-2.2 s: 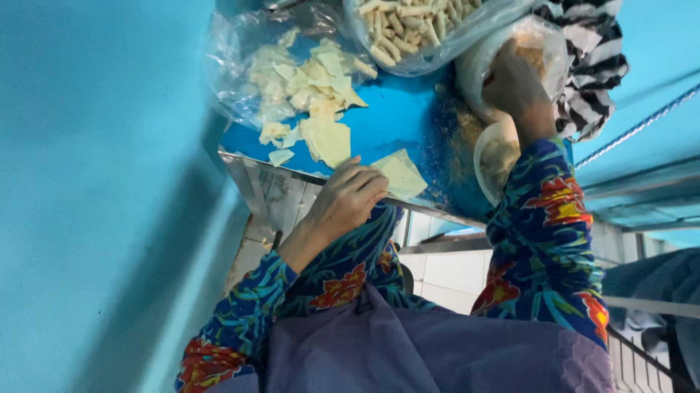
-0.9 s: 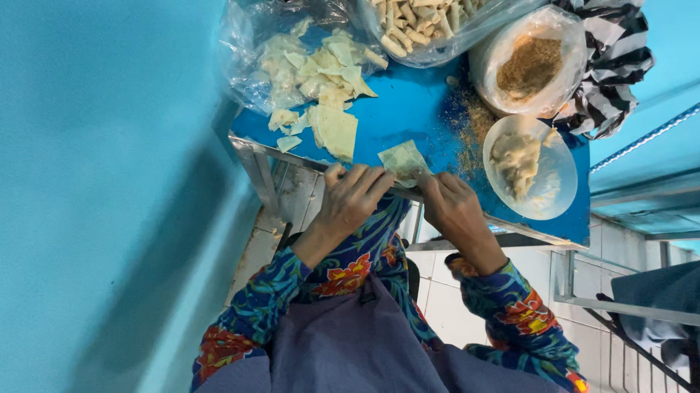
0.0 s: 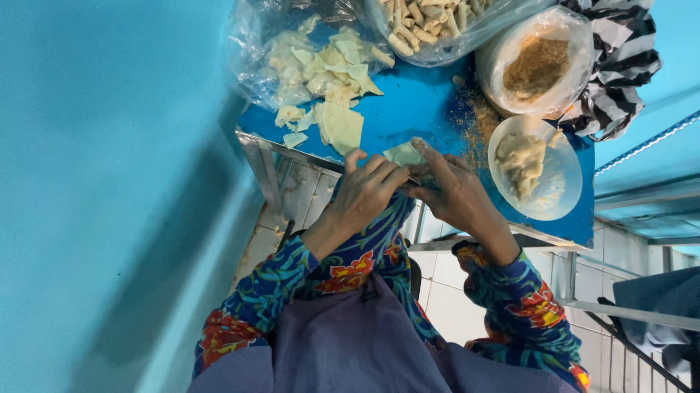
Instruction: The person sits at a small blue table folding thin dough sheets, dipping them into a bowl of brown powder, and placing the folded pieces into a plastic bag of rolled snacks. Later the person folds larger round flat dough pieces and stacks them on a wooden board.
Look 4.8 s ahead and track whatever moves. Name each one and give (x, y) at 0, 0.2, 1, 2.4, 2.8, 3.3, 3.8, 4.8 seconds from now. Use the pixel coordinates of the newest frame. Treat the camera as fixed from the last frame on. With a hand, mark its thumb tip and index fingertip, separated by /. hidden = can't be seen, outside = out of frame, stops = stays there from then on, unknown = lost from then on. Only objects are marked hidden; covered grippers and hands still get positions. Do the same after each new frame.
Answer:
thin pale dough sheet: (406, 159) (410, 153) (410, 153) (410, 143) hidden hidden hidden hidden
thin pale dough sheet: hidden hidden hidden hidden (407, 161) (409, 51) (408, 51) (412, 173)
left hand: (398, 181)/(406, 172) (398, 165)/(403, 166) (399, 165)/(399, 167) (396, 160)/(401, 123) (395, 167)/(389, 141) (403, 147)/(396, 119) (387, 90)/(384, 70) (400, 148)/(404, 133)
right hand: (407, 196)/(416, 141) (408, 174)/(411, 126) (417, 173)/(411, 131) (419, 166)/(418, 127) (414, 151)/(415, 116) (507, 51)/(520, 32) (414, 47)/(422, 2) (456, 147)/(463, 118)

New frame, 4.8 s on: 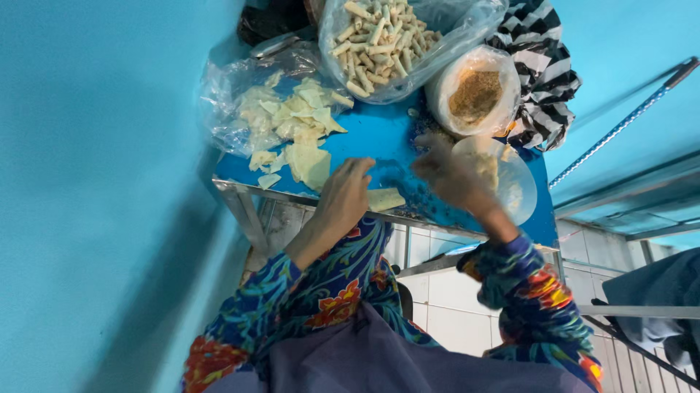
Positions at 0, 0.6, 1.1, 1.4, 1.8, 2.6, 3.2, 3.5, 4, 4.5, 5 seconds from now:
thin pale dough sheet: (384, 199) (386, 199) (408, 178) (380, 191) (372, 183) (379, 190) (384, 191) (377, 187) (377, 181) (375, 181) (380, 188)
left hand: (370, 177)/(372, 164) (370, 197)/(364, 192) (396, 170)/(388, 159) (368, 187)/(362, 184) (365, 198)/(362, 194) (352, 198)/(352, 190) (365, 203)/(371, 188) (362, 210)/(373, 192) (368, 191)/(373, 181) (368, 202)/(372, 193) (368, 180)/(365, 185)
right hand: (421, 171)/(423, 144) (453, 91)/(462, 77) (490, 93)/(514, 73) (434, 140)/(445, 129) (379, 201)/(376, 186) (405, 191)/(391, 169) (406, 189)/(399, 163) (389, 193)/(387, 163) (384, 207)/(378, 162) (387, 196)/(383, 163) (387, 186)/(378, 147)

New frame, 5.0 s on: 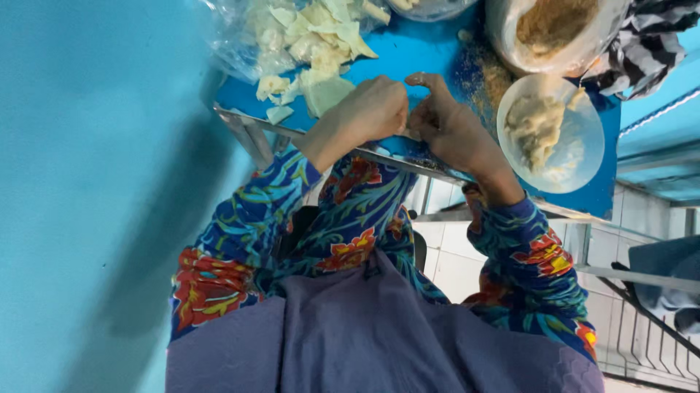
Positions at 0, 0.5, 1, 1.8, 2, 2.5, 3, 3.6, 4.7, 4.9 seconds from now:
thin pale dough sheet: hidden hidden hidden (326, 89) (330, 87) (404, 60) (398, 145) (398, 159) (404, 158) (405, 157)
left hand: (396, 120)/(391, 126) (388, 130)/(393, 119) (390, 148)/(384, 133) (317, 113)/(316, 91) (317, 112)/(315, 99) (332, 103)/(318, 90) (381, 167)/(381, 148) (381, 172)/(383, 155) (380, 174)/(390, 161) (378, 171)/(389, 160)
right hand: (417, 129)/(414, 80) (404, 146)/(418, 101) (420, 154)/(417, 114) (341, 122)/(343, 76) (348, 111)/(346, 77) (434, 68)/(445, 37) (485, 152)/(488, 117) (547, 213)/(530, 180) (461, 141)/(448, 125) (557, 55)/(556, 31)

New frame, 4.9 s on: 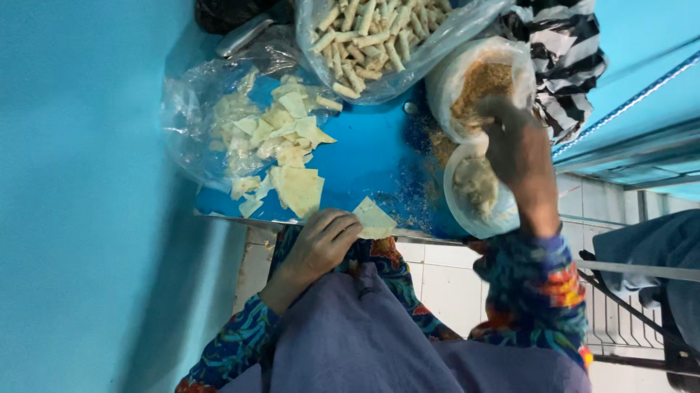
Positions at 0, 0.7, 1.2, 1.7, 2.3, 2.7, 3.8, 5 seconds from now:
thin pale dough sheet: (373, 219) (374, 219) (368, 210) (371, 218) (370, 217) (371, 217) (373, 208) (370, 206)
left hand: (351, 233)/(359, 225) (352, 235)/(359, 226) (358, 233)/(361, 227) (351, 236)/(358, 227) (361, 240)/(364, 225) (366, 236)/(364, 224) (367, 226)/(366, 223) (359, 221)/(364, 214)
right hand: (488, 126)/(484, 109) (469, 90)/(484, 69) (373, 233)/(369, 219) (397, 236)/(389, 227) (395, 235)/(383, 222) (381, 247)/(392, 204) (376, 229)/(373, 198) (379, 224)/(377, 198)

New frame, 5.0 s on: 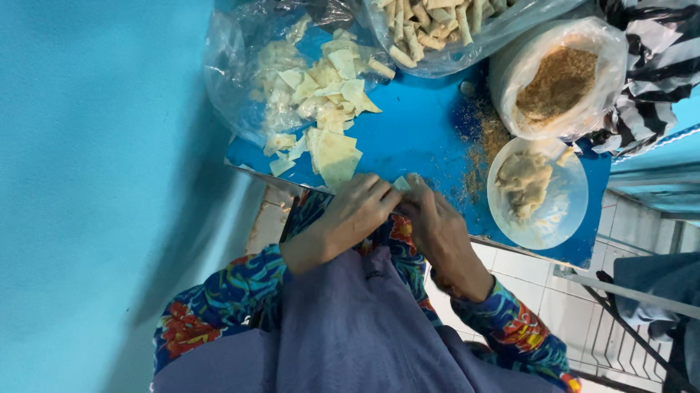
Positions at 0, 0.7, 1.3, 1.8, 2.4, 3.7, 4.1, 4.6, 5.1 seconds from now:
thin pale dough sheet: (401, 187) (400, 189) (406, 158) hidden hidden hidden hidden hidden hidden
stack of pale dough sheets: (336, 157) (336, 157) (338, 162) (347, 158) (375, 156) (334, 147) stops
left hand: (387, 201)/(394, 194) (386, 213)/(391, 193) (325, 161)/(319, 140) (337, 163)/(334, 149) (374, 159)/(368, 143) (388, 218)/(392, 199) (388, 221)/(390, 205) stops
right hand: (407, 208)/(412, 180) (419, 219)/(413, 190) (426, 161)/(416, 121) (368, 189)/(378, 148) (381, 173)/(406, 139) (469, 216)/(476, 185) (521, 258)/(526, 221) (524, 256)/(526, 231) (421, 208)/(406, 175)

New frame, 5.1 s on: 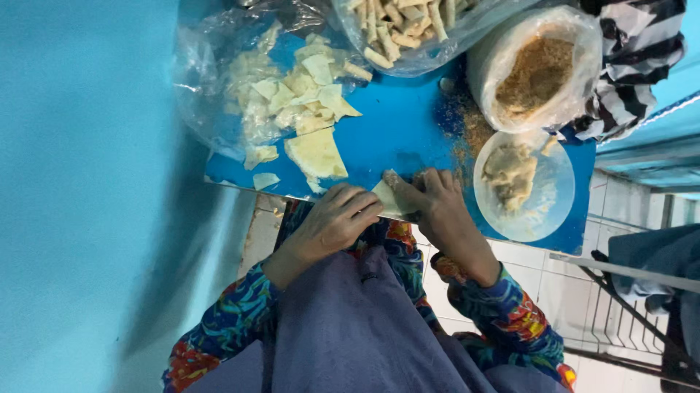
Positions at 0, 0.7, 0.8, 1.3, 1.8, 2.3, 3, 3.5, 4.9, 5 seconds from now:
thin pale dough sheet: (389, 198) (396, 195) (396, 194) (397, 195) (387, 192) (396, 195) (394, 189) (392, 186) (392, 181) (393, 180)
left hand: (377, 221)/(380, 208) (376, 220)/(380, 208) (376, 220)/(380, 208) (377, 219)/(375, 199) (374, 203)/(365, 196) (381, 203)/(374, 199) (378, 215)/(389, 198) (377, 203)/(385, 195) stops
right hand: (410, 207)/(392, 176) (546, 103)/(543, 93) (535, 87)/(538, 77) (511, 69)/(539, 35) (398, 203)/(399, 188) (427, 202)/(431, 185) (407, 207)/(407, 183) (398, 216)/(402, 190) (406, 201)/(404, 179) (407, 203)/(403, 180)

